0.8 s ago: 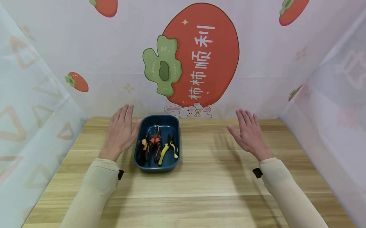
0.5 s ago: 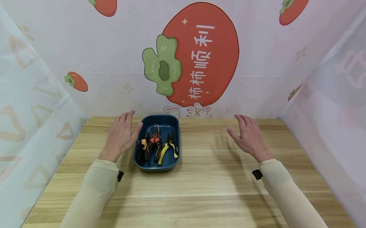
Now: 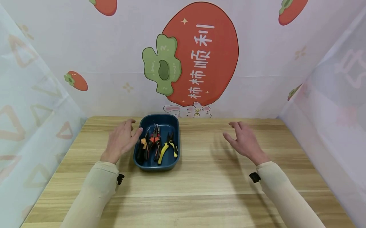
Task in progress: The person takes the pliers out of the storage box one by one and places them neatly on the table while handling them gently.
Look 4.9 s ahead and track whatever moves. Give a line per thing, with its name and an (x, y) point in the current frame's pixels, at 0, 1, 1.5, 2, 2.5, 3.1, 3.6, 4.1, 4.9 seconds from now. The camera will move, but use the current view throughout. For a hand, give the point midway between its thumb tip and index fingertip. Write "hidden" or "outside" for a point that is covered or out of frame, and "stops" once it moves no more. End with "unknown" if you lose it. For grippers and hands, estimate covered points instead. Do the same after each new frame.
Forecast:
left hand: (134, 125) (136, 134) stops
right hand: (225, 130) (206, 141) (194, 143) (180, 143) (171, 143) (169, 146) (168, 147) (169, 147) (165, 146)

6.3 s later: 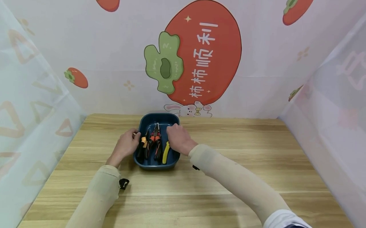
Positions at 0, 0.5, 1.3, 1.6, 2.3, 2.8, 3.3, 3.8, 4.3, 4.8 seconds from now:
yellow-handled needle-nose pliers: (168, 146) (170, 140) (180, 134) (186, 133) (195, 135) (196, 137) stops
right hand: (166, 138) (170, 138) (183, 135) (190, 135) (199, 136) (199, 138) (198, 140) (201, 143) (197, 145) (190, 147)

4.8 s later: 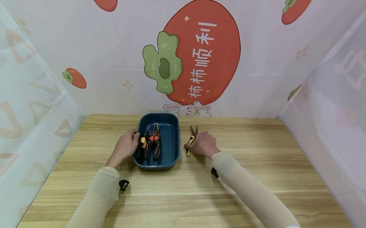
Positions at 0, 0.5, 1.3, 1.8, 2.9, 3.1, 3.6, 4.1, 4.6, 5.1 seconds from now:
right hand: (189, 147) (187, 143) (189, 140) (187, 139) (161, 140) (158, 142) (151, 143) (145, 146) (145, 149) (148, 148)

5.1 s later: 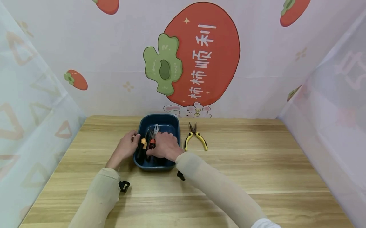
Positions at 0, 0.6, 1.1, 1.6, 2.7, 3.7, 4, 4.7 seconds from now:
black and orange long-nose pliers: (152, 144) (159, 136) (172, 135) (184, 133) (208, 132) (215, 133) stops
right hand: (149, 148) (156, 141) (168, 140) (180, 138) (204, 137) (212, 137) stops

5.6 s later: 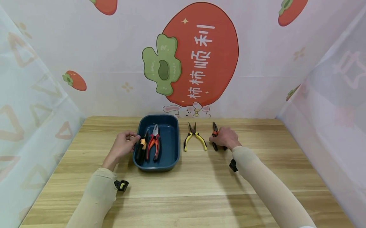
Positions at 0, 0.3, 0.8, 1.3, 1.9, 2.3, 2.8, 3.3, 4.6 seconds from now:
right hand: (213, 140) (213, 141) (209, 138) (193, 134) (182, 134) (175, 133) (167, 133) (162, 133) (151, 139)

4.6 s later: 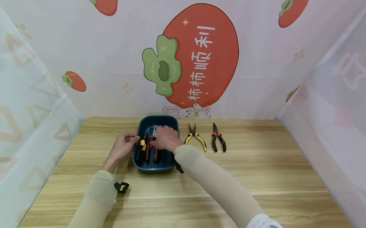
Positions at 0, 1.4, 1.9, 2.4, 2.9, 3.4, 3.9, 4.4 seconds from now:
red and black combination pliers: (153, 141) (152, 140) (152, 140) (152, 141) (152, 141) (154, 137) (159, 135) (164, 133)
right hand: (151, 140) (145, 148) (146, 149) (147, 149) (148, 149) (149, 146) (153, 143) (160, 143)

